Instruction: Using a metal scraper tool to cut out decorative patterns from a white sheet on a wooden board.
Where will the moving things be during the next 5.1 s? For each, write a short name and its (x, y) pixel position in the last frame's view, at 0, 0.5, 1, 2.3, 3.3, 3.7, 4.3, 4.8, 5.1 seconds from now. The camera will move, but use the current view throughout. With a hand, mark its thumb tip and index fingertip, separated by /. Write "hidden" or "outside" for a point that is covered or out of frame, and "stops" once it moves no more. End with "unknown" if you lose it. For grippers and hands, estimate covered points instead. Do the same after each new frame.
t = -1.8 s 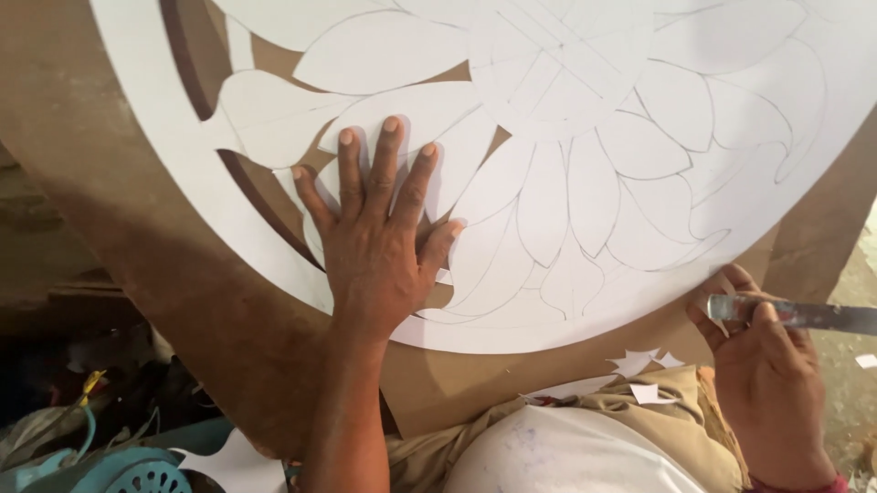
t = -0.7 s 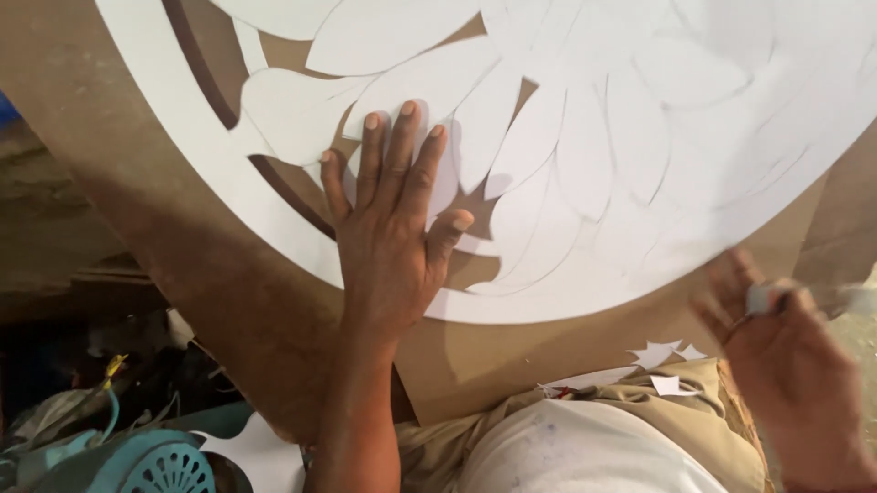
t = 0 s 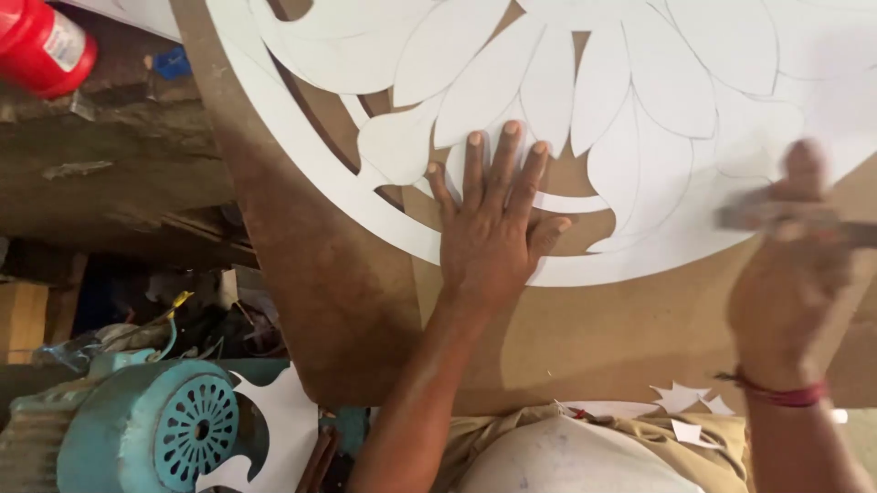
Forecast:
round white sheet with floral cutouts: (589, 16) (591, 8) outside outside outside outside (498, 42) (497, 44) (493, 28)
long metal scraper blade: (822, 227) (786, 254) (837, 211) (871, 292) (866, 221) (860, 196) outside (862, 200) (819, 218)
left hand: (571, 223)/(541, 147) (317, 231)/(273, 192) (338, 251)/(342, 210) (257, 111)/(217, 54) (270, 181)/(234, 134) (273, 176)/(242, 130) (638, 209)/(606, 121) (617, 195)/(603, 120) (608, 188)/(602, 117)
right hand: (756, 220)/(749, 215) (743, 242)/(725, 226) (782, 197)/(779, 177) (785, 269)/(778, 269) (772, 207)/(765, 198) (772, 184)/(760, 185) (818, 224)/(827, 209) (822, 202)/(817, 215) (753, 227)/(739, 228)

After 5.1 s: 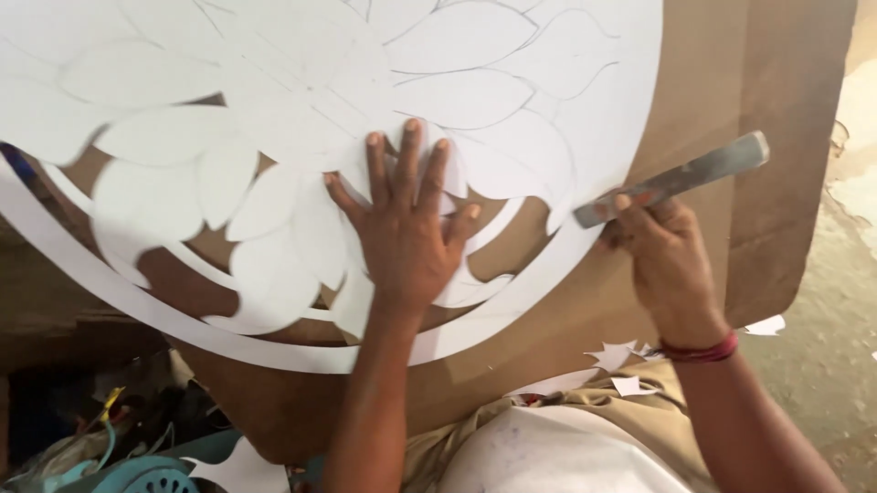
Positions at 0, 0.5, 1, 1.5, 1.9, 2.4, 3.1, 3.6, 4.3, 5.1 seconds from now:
round white sheet with floral cutouts: (308, 86) (279, 75) (268, 76) stops
long metal scraper blade: (671, 182) (609, 241) (646, 159) (579, 119) (548, 124) (541, 112) (557, 117) (561, 123) (649, 130) (640, 137)
left hand: (477, 204)/(444, 142) (492, 223)/(445, 142) (484, 223)/(441, 153) (481, 224)/(439, 155) (482, 224)/(445, 156) (483, 221)/(449, 156) (487, 221)/(452, 156) (490, 217)/(454, 159) (493, 219)/(449, 152) (497, 208)/(452, 147)
right hand: (621, 203)/(610, 207) (568, 261)/(552, 266) (559, 160)/(556, 156) (503, 142)/(505, 142) (502, 145)/(495, 139) (503, 140)/(500, 147) (511, 148)/(510, 152) (516, 153)/(520, 155) (571, 152)/(573, 134) (561, 150)/(561, 142)

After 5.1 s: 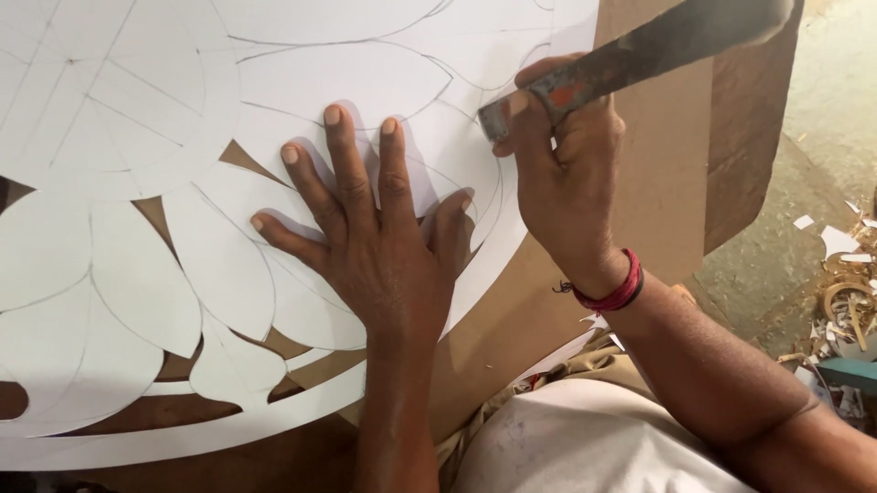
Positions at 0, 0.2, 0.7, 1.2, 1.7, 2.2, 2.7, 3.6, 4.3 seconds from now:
long metal scraper blade: (630, 60) (615, 62) (643, 46) outside (449, 24) (426, 45) (443, 42) (495, 45) (534, 44)
left hand: (466, 191)/(389, 123) (464, 189)/(387, 122) (456, 199)/(380, 134) (453, 199)/(372, 135) (448, 199)/(374, 132) (451, 194)/(375, 135) (455, 195)/(376, 132) (443, 199)/(373, 133) (442, 201)/(372, 133)
right hand: (530, 98)/(528, 88) (520, 104)/(521, 97) (529, 72)/(524, 55) (436, 44)/(432, 45) (425, 47)/(435, 40) (460, 57)/(456, 50) (469, 52)/(466, 52) (479, 66)/(482, 69) (487, 90)/(503, 83)

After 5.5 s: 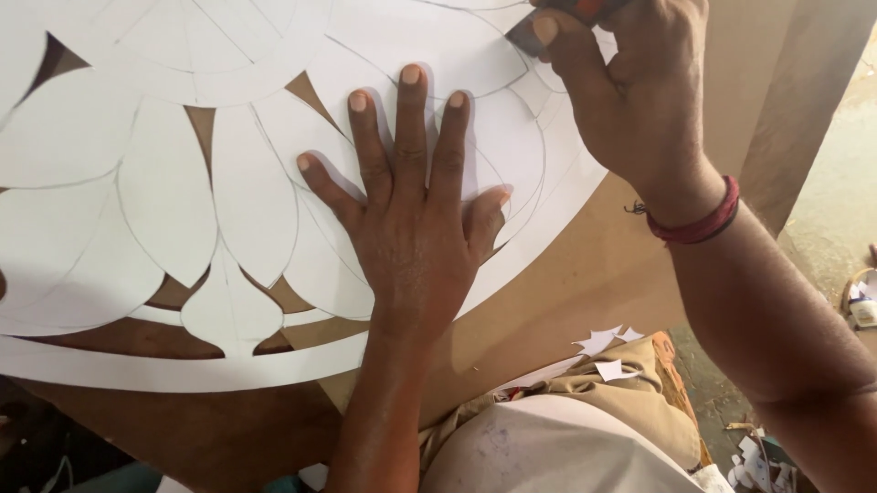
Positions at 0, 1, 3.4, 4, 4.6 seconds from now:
long metal scraper blade: (562, 11) (566, 39) (567, 117) (762, 70) (720, 90)
left hand: (513, 181)/(456, 97) (520, 187)/(469, 89) (511, 193)/(451, 72) (509, 183)/(451, 86) (515, 181)/(459, 89)
right hand: (549, 21)/(563, 33) (572, 62)/(575, 69) (554, 74)/(544, 73) (628, 82)/(628, 83) (627, 112)/(628, 91)

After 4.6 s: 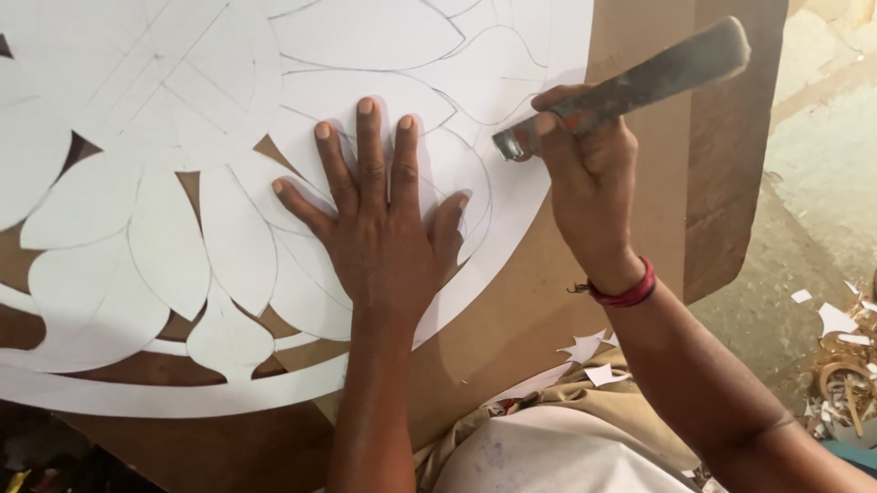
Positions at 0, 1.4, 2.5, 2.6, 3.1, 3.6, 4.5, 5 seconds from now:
long metal scraper blade: (619, 93) (627, 107) (600, 130) (600, 130) (592, 145) (606, 158) (620, 189) (619, 200)
left hand: (468, 191)/(405, 120) (489, 207)/(434, 131) (487, 217)/(441, 131) (486, 216)/(441, 129) (483, 219)/(438, 131) (494, 203)/(433, 131) (489, 216)/(436, 127) (488, 218)/(441, 124)
right hand: (548, 122)/(544, 104) (566, 116)/(560, 110) (529, 137)/(533, 143) (527, 142)/(536, 147) (543, 154)/(535, 153) (543, 172)/(539, 171) (542, 197)/(540, 198) (542, 211)/(540, 207)

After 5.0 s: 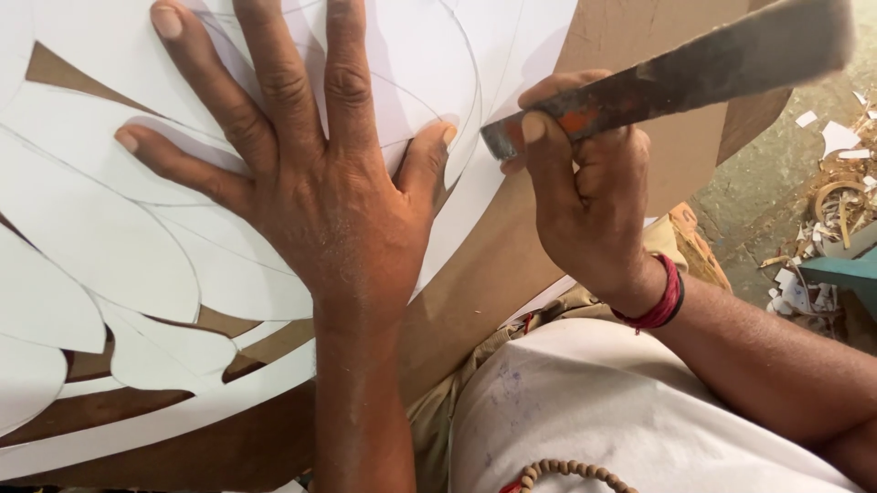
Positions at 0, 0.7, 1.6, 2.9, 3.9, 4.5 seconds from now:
long metal scraper blade: (660, 85) (640, 78) outside outside (667, 2) (653, 55)
left hand: (457, 139)/outside (452, 135)/(335, 4) (471, 57)/outside (466, 57)/outside (467, 55)/outside (466, 43)/outside
right hand: (536, 120)/(532, 114) (533, 118)/(528, 105) outside outside (571, 41)/(565, 33) (551, 87)/(543, 83)

